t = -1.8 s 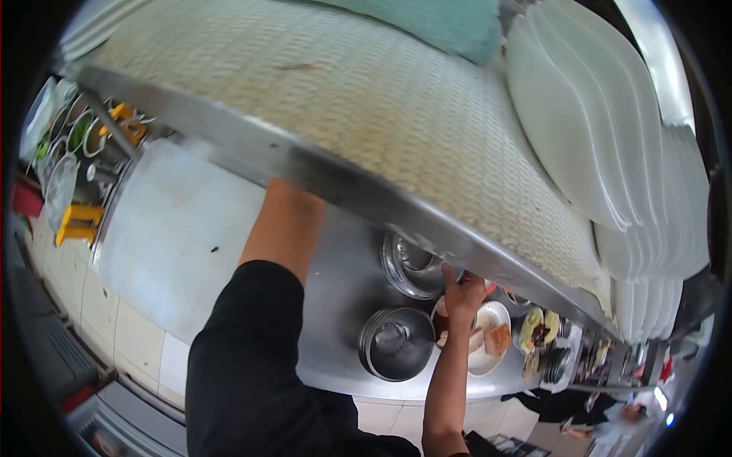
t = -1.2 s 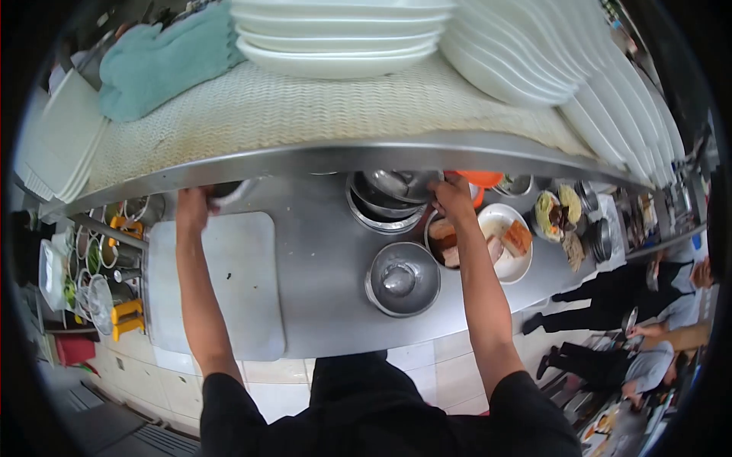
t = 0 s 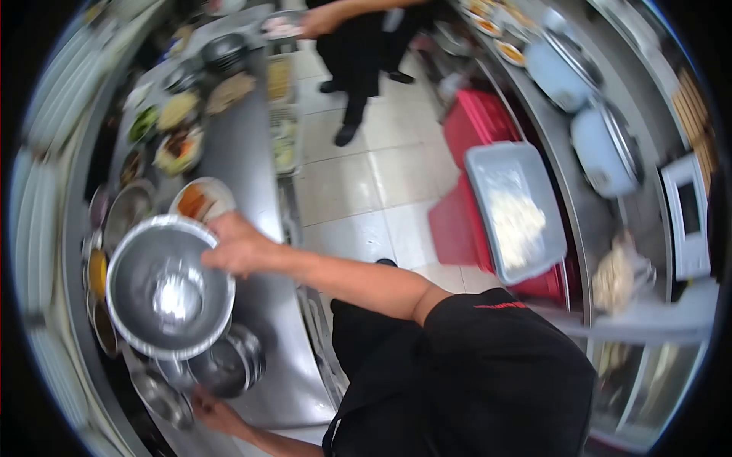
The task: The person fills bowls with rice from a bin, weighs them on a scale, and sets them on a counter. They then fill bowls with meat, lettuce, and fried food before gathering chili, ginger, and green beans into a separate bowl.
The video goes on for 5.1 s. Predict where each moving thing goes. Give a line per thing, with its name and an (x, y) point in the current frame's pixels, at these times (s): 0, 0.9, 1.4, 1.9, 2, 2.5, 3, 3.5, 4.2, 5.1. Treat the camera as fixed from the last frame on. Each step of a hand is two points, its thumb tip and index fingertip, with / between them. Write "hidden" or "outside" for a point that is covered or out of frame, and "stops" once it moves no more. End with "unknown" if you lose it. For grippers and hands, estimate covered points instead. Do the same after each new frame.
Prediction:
steel bowl: (170, 287) (480, 185) (501, 181) (516, 179) (516, 179) (516, 179) (516, 179) (514, 172) (521, 221) (517, 223)
steel bowl: (220, 363) (420, 216) (564, 173) (589, 195) stops
left hand: (199, 382)/(199, 382) (399, 234)/(397, 234) (552, 176)/(548, 178) (547, 227)/(541, 223) (537, 247)/(529, 236) (518, 253)/(514, 254) (544, 246)/(541, 247) (509, 185)/(509, 188) (510, 229)/(504, 224) (506, 230)/(500, 224)
right hand: (211, 255)/(209, 251) (500, 199)/(495, 204) (541, 238)/(549, 241) (533, 243)/(532, 247) (532, 240)/(531, 243) (519, 228)/(505, 229) (524, 233)/(537, 224) (515, 218)/(518, 212) (538, 214)/(534, 210) (518, 220)/(519, 211)

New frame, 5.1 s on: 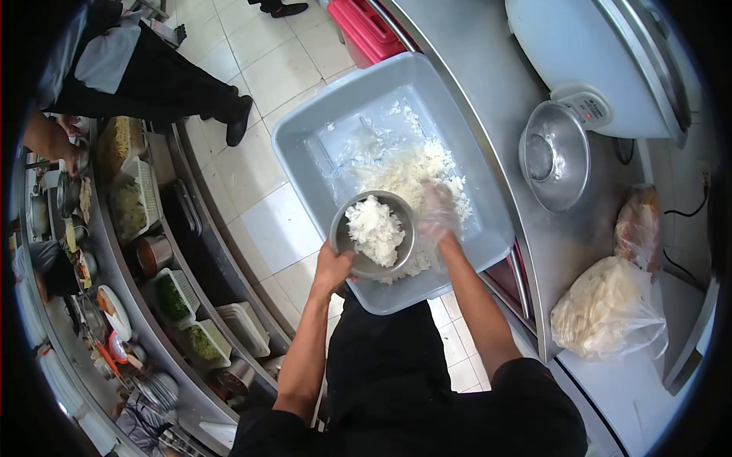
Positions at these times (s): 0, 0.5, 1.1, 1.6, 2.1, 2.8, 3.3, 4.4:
steel bowl: (373, 234) (358, 228) (400, 221) (372, 234) (338, 272) (114, 378) (106, 369) (120, 390)
left hand: (352, 250)/(350, 233) (339, 250)/(338, 234) (380, 247)/(375, 226) (354, 253)/(354, 239) (321, 293)/(324, 274) (127, 386)/(125, 376) (115, 374)/(114, 368) (131, 397)/(130, 392)
right hand: (409, 202)/(417, 181) (417, 194)/(418, 179) (393, 235)/(395, 205) (416, 217)/(424, 199) (349, 264)/(347, 243) (89, 357)/(87, 352) (93, 361)/(94, 359) (140, 339)/(145, 345)

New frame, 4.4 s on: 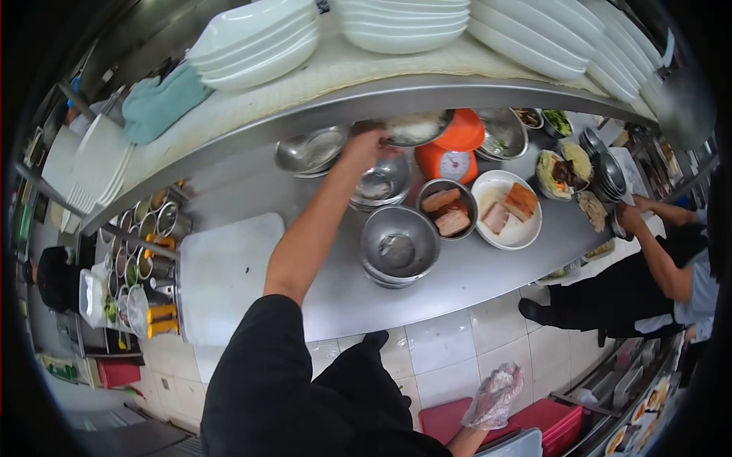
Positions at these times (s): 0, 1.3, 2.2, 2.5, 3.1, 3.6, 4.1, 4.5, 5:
left hand: (384, 130)/(388, 129) (434, 379)/(431, 378) outside outside/(490, 455) outside/(491, 455) outside outside outside/(478, 455) outside
right hand: (522, 366)/(514, 369) outside outside outside outside outside outside outside outside

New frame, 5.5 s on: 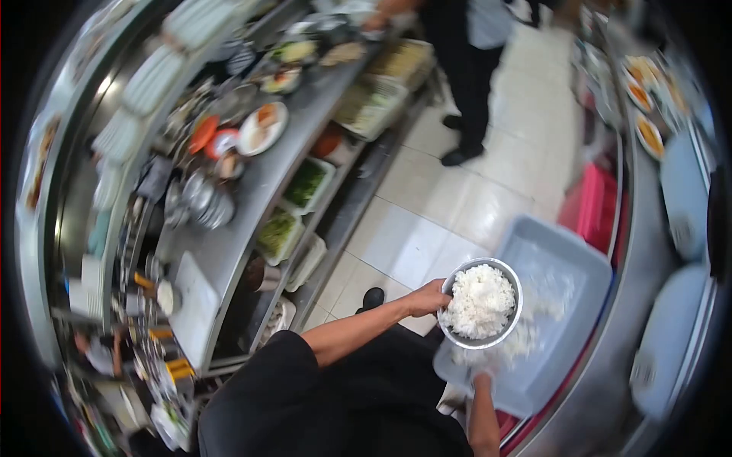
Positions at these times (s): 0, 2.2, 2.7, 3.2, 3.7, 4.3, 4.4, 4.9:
steel bowl: (479, 303) hidden (179, 253) (177, 295) (183, 286) (182, 284) (182, 284) (190, 278)

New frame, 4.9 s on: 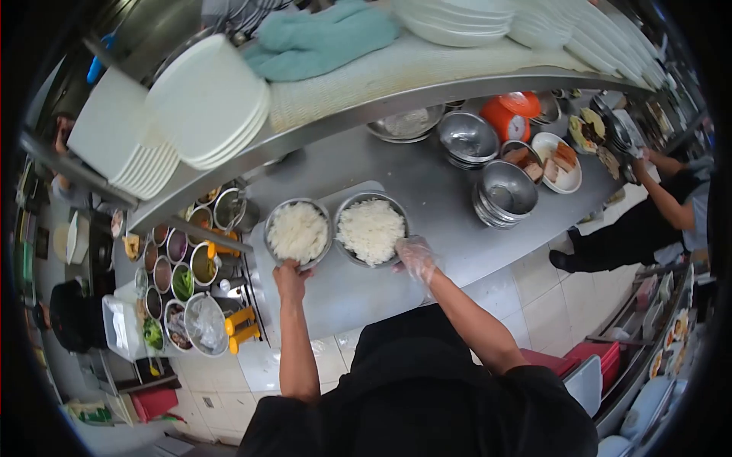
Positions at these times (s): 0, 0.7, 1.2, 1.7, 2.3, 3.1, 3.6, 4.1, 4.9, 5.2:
steel bowl: (372, 230) (359, 218) stops
small steel bowl: hidden hidden (342, 181) (533, 285) (574, 384) (424, 350) (411, 325) (413, 321) stops
left hand: (294, 258)/(299, 253) (251, 162)/(262, 159) (336, 204)/(345, 206) (523, 303)/(521, 312) (560, 380)/(551, 384) (412, 355)/(408, 362) (401, 331)/(399, 334) (400, 323)/(396, 318) stops
right hand: (393, 245)/(394, 250) (451, 271)/(451, 274) (444, 295)/(436, 284) (534, 361)/(523, 347) (552, 436)/(553, 436) (429, 283)/(429, 274) (422, 257)/(424, 248) (423, 265)/(423, 256) (426, 263)/(427, 254) (428, 261)/(429, 253)

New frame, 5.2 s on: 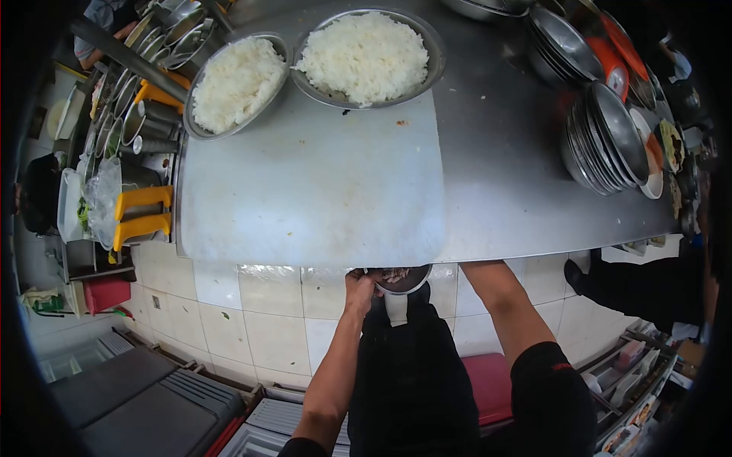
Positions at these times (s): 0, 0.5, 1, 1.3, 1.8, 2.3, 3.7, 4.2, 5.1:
small steel bowl: (399, 278) (397, 282) (372, 336) (215, 96) (228, 60) hidden hidden hidden hidden
steel bowl: (619, 134) (619, 134) (619, 134) (619, 134) (604, 132) (549, 307) (477, 279) (492, 276) (516, 277)
left hand: (380, 271)/(377, 268) (379, 280)/(381, 279) (336, 334)/(341, 335) (177, 136)/(188, 141) (196, 75)/(198, 89) (424, 366)/(414, 368) (461, 287)/(463, 285) (479, 278)/(481, 277) (503, 275)/(504, 270)
right hand: (448, 204)/(452, 194) (402, 258)/(401, 247) (392, 349)/(375, 344) (604, 268)/(619, 248) (633, 152)/(639, 144) (587, 297)/(586, 271) (525, 201)/(529, 192) (529, 242)/(536, 229) (558, 219)/(559, 210)

